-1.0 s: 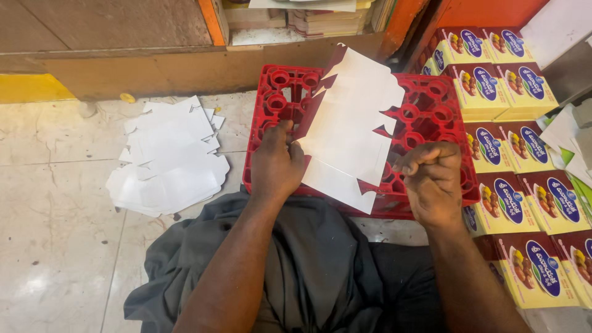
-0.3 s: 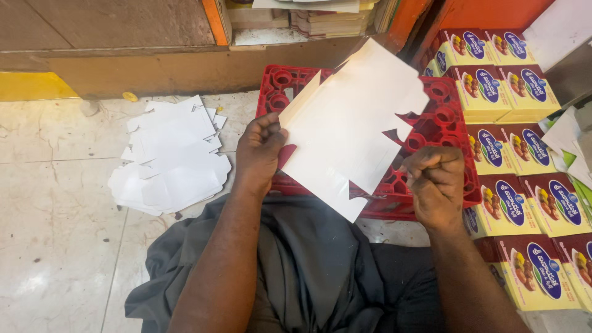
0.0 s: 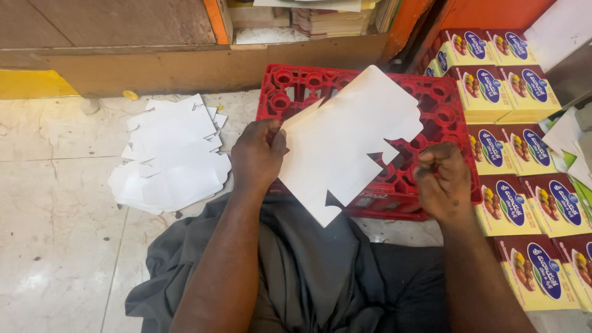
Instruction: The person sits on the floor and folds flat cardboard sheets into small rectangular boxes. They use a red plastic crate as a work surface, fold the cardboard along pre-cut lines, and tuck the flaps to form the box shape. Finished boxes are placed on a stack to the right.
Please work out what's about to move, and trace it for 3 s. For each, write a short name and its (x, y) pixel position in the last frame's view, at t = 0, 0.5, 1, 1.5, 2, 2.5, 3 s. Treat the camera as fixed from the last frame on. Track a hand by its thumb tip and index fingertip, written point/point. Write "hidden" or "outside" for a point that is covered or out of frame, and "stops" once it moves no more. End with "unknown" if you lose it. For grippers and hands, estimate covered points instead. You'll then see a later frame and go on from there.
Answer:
flat white cardboard box blank: (346, 139) (344, 136) (324, 132) (307, 140) (301, 148) stops
left hand: (282, 133)/(275, 125) (371, 210)/(367, 170) (330, 167)/(309, 158) (346, 175)/(347, 173) (348, 167)/(345, 148) (338, 165)/(340, 143) (334, 168)/(339, 149)
right hand: (422, 169)/(427, 156) (397, 165)/(403, 137) (380, 186)/(390, 152) (381, 175)/(379, 168) (357, 177)/(364, 160) (334, 202)/(356, 156) (323, 204)/(342, 156)

